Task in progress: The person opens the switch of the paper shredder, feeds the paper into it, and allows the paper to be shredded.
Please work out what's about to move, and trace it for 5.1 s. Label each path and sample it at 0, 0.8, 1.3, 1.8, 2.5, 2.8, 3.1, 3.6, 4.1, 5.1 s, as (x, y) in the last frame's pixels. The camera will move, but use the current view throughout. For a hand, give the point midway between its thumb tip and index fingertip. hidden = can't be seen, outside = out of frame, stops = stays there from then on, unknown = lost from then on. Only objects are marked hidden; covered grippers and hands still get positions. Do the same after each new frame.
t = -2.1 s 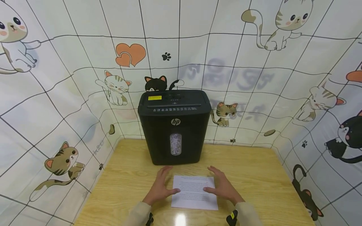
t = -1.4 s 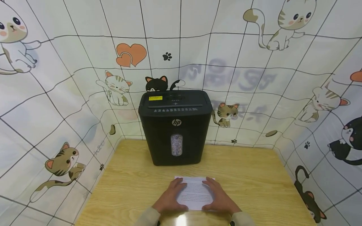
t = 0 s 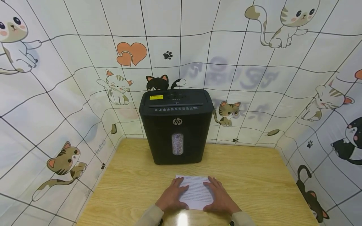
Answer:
printed white paper sheet: (196, 193) (196, 193) (196, 193) (196, 192) (196, 193) (196, 192) (197, 192) (196, 191) (194, 189) (193, 179)
left hand: (191, 198) (191, 196) (191, 195) (191, 196) (191, 196) (190, 195) (189, 191) (183, 183) (180, 180) (178, 173)
right hand: (205, 196) (204, 197) (205, 197) (206, 188) (208, 181) (213, 179) (211, 186) (211, 187) (212, 183) (214, 175)

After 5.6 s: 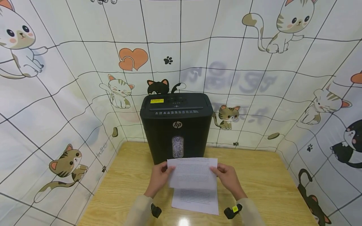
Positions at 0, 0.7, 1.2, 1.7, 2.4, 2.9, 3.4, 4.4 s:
printed white paper sheet: (192, 173) (190, 162) (188, 153) (187, 143) (187, 133) (186, 123) (182, 109) (177, 93)
left hand: (177, 167) (174, 156) (172, 146) (171, 137) (169, 128) (168, 117) (162, 103) (159, 85)
right hand: (213, 169) (211, 157) (210, 148) (210, 140) (210, 129) (211, 119) (207, 104) (200, 87)

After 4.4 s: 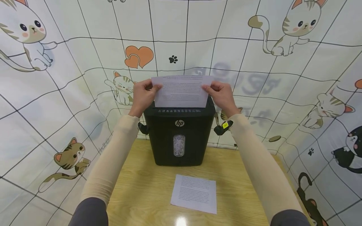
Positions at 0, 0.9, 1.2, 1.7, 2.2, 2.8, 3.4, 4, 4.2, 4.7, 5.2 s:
printed white paper sheet: (181, 92) (180, 97) (179, 99) (180, 99) (180, 99) (180, 100) (180, 102) (180, 106) (180, 106) hidden hidden
left hand: (163, 84) (163, 91) (163, 93) (163, 94) (164, 94) (164, 95) (162, 101) (161, 96) (160, 95) (164, 97) (167, 105)
right hand: (204, 87) (201, 92) (200, 95) (201, 96) (201, 97) (201, 96) (200, 100) (204, 99) (206, 100) (210, 100) (218, 108)

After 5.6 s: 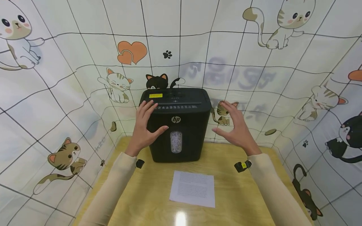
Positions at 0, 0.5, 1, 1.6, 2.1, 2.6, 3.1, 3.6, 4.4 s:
left hand: (163, 116) (161, 131) (165, 149) (177, 165) (185, 178) (186, 186) stops
right hand: (220, 117) (221, 132) (218, 147) (214, 163) (206, 176) (203, 185) stops

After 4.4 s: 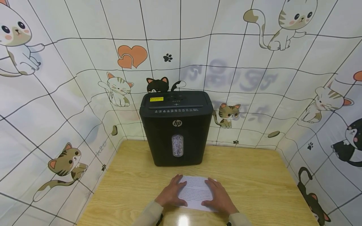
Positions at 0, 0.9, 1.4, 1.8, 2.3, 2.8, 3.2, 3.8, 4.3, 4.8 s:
printed white paper sheet: (196, 192) (196, 192) (197, 191) (198, 192) (195, 192) (194, 186) (194, 181) (193, 170) (192, 162) (190, 154)
left hand: (189, 194) (189, 194) (188, 193) (187, 187) (182, 181) (181, 179) (179, 173) (177, 163) (176, 155) (174, 147)
right hand: (205, 192) (205, 191) (213, 181) (212, 186) (213, 185) (217, 184) (216, 178) (214, 167) (215, 159) (214, 150)

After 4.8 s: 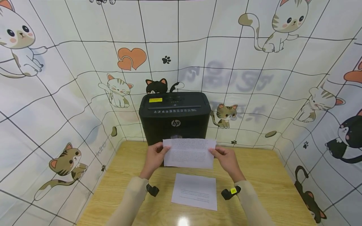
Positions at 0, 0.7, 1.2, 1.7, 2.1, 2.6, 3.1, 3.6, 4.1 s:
printed white paper sheet: (189, 153) (188, 142) (185, 132) (182, 124) (180, 116) (177, 105) (174, 95) stops
left hand: (173, 147) (170, 136) (167, 127) (163, 118) (160, 109) (157, 98) (155, 89) (155, 85) (156, 88)
right hand: (212, 150) (211, 139) (210, 129) (207, 120) (206, 112) (203, 101) (200, 90) (198, 85) (198, 90)

